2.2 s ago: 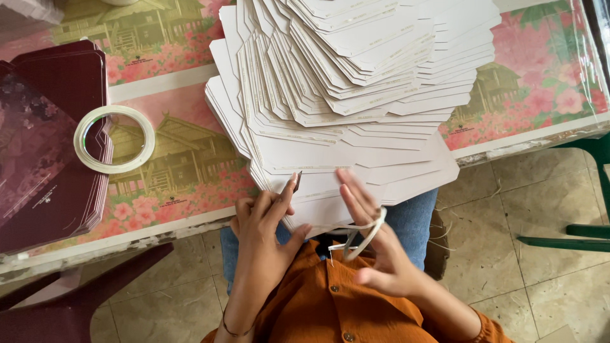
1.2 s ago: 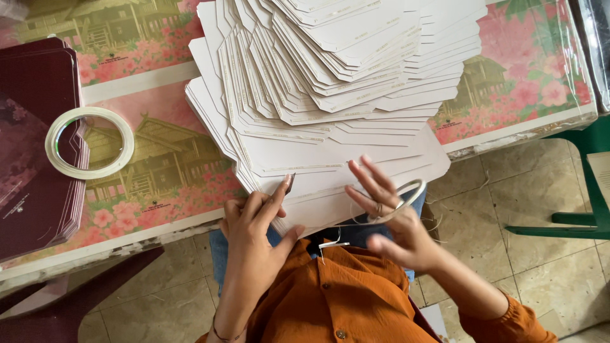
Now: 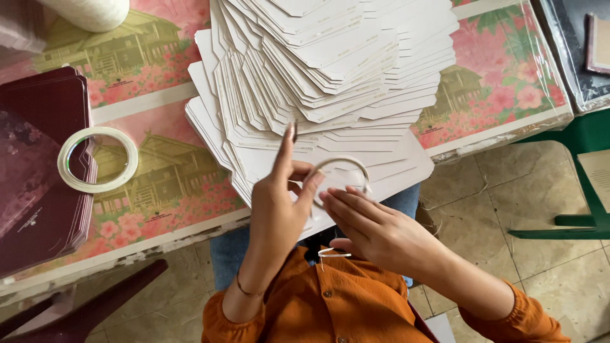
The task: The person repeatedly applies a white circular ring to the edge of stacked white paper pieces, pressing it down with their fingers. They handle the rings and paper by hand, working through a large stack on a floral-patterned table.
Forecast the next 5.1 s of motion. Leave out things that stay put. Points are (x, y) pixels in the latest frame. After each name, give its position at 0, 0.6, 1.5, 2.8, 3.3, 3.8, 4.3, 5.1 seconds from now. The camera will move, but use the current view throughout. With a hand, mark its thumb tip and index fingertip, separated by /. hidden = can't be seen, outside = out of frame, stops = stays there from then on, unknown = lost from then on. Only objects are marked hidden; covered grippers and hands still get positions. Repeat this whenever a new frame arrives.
thin white tape roll: (339, 183) (359, 177) (390, 137) (393, 173) stops
left hand: (321, 176)/(291, 126) (351, 194)/(332, 138) (305, 231)/(293, 195) (310, 228)/(298, 186) (306, 168)/(324, 143) (322, 213)/(342, 189) (321, 210)/(336, 188) (290, 232)/(279, 190)
right hand: (328, 245)/(326, 202) (329, 209)/(334, 187) (404, 183)/(396, 166) (361, 204)/(375, 207) (353, 185)/(359, 186) (354, 188)/(360, 188) (353, 194)/(356, 198) (307, 238)/(308, 237)

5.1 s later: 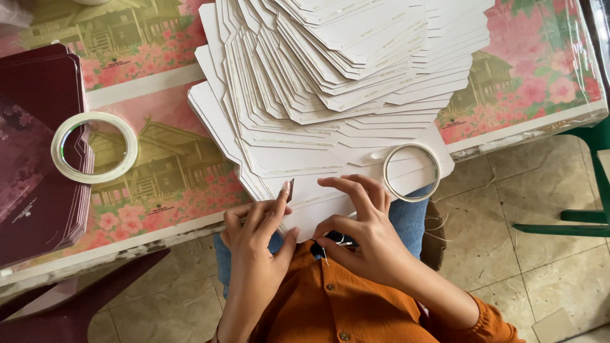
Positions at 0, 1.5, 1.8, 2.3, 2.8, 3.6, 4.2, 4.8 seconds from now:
thin white tape roll: (412, 172) (412, 172) (412, 172) (412, 172) (412, 172) (412, 172) (361, 200) (388, 193)
left hand: (298, 229)/(288, 185) (302, 232)/(288, 180) (337, 215)/(328, 169) (356, 215)/(352, 172) (368, 205)/(356, 155) (348, 201)/(362, 180) (297, 230)/(288, 191) (373, 229)/(347, 171)
right hand: (317, 238)/(318, 237) (377, 207)/(392, 202) (376, 204)/(389, 203) (382, 195)/(391, 197) (374, 204)/(385, 205) (373, 191)/(375, 190) (326, 225)/(328, 226) (371, 230)/(359, 206)

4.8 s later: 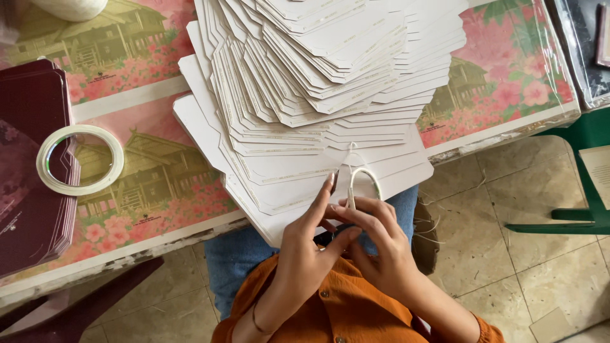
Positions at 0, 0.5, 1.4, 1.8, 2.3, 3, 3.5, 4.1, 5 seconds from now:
thin white tape roll: (365, 195) (348, 193) (363, 203) (396, 197) (458, 181) (430, 181) (371, 188) (344, 203) (341, 196)
left hand: (356, 232)/(329, 176) (331, 215)/(300, 163) (320, 188)/(295, 143) (273, 151)/(246, 109) (278, 150)/(250, 114) (391, 224)/(362, 158) (347, 216)/(326, 177) (333, 239)/(317, 202) (328, 242)/(264, 172)
right hand: (354, 233)/(341, 210) (412, 218)/(413, 195) (362, 229)/(359, 228) (414, 229)/(402, 225) (486, 208)/(471, 210) (471, 184)/(455, 196) (361, 213)/(374, 182) (340, 231)/(357, 202) (337, 221)/(334, 195)

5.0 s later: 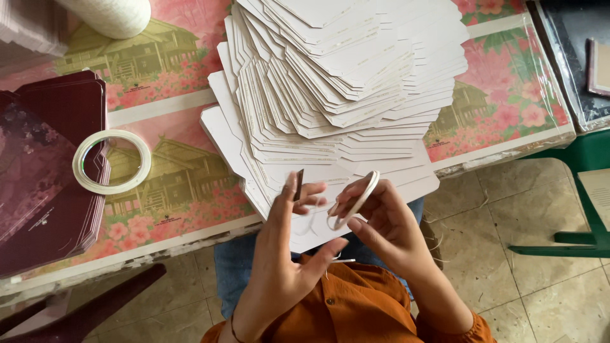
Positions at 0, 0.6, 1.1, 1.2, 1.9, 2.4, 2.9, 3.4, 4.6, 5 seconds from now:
thin white tape roll: (356, 199) (311, 171) stops
torn strip of white tape: hidden hidden (365, 220) (387, 228) (398, 232) (408, 236) (373, 234) (425, 244) hidden hidden
left hand: (344, 240)/(290, 173) (302, 200)/(234, 166) (262, 204)/(197, 174) (256, 195)/(206, 164) (282, 185)/(264, 153) (389, 250)/(383, 205) (350, 233)/(333, 192) (392, 292)/(394, 238) (332, 233)/(315, 197) (309, 242)/(293, 208)
right hand: (354, 221)/(350, 198) (376, 192)/(382, 172) (385, 244)/(389, 243) (419, 244)/(418, 232) (408, 265)/(418, 243) (413, 240)/(420, 233) (398, 244)/(394, 235) (424, 229)/(426, 235) (376, 269)/(330, 240) (377, 227)/(368, 249)

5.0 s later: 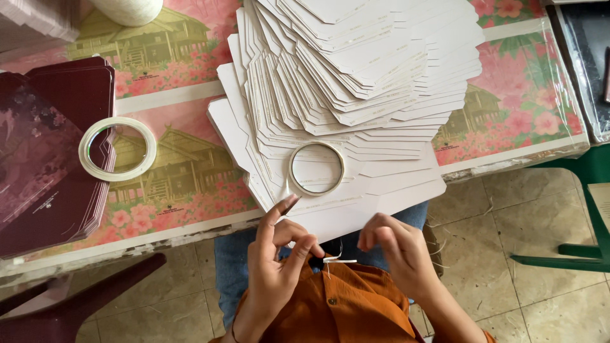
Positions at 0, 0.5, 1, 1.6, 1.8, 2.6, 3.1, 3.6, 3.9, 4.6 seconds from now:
thin white tape roll: (316, 169) (315, 167) (368, 180) (370, 245) (371, 242) (397, 249) (378, 249) (375, 251) (426, 230) (412, 212)
left hand: (313, 238)/(298, 203) (325, 274)/(313, 225) (346, 280)/(341, 230) (346, 249)/(304, 202) (353, 256)/(301, 190) (260, 236)/(244, 197) (262, 246)/(231, 214) (307, 240)/(277, 190) (306, 239)/(276, 190) (315, 183)/(337, 160)
right hand: (382, 227)/(371, 249) (309, 192)/(313, 190) (376, 195)/(366, 181) (362, 294)/(331, 201) (473, 246)/(369, 168) (345, 231)/(349, 232) (322, 242)/(325, 244) (322, 237)/(325, 229) (373, 222)/(382, 218) (367, 200)/(367, 196)

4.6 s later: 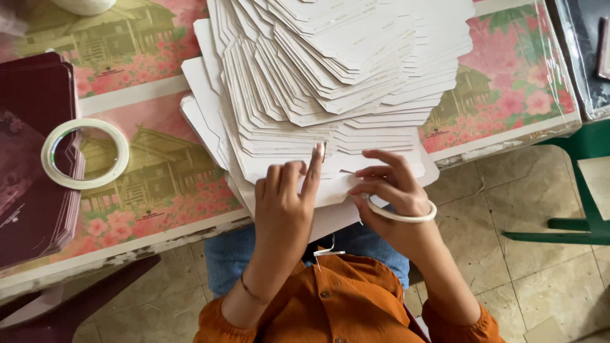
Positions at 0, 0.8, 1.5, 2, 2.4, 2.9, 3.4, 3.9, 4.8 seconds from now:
thin white tape roll: (401, 207) (364, 246) (369, 267) (425, 226) (421, 234) (414, 218) (395, 252) (355, 255) (410, 230)
left hand: (300, 179)/(321, 154) (285, 230)/(283, 195) (297, 241)/(286, 193) (292, 241)/(284, 194) (355, 222)/(349, 178) (304, 203)/(324, 175) (288, 217)/(317, 187) (283, 234)/(277, 196) (338, 225)/(340, 191)
right hand: (355, 195)/(354, 191) (323, 239)/(319, 237) (311, 300)/(322, 218) (371, 212)/(377, 211) (370, 211)/(380, 209) (364, 192)/(364, 193) (342, 233)/(347, 223) (302, 237)/(307, 236) (363, 212)/(371, 212)

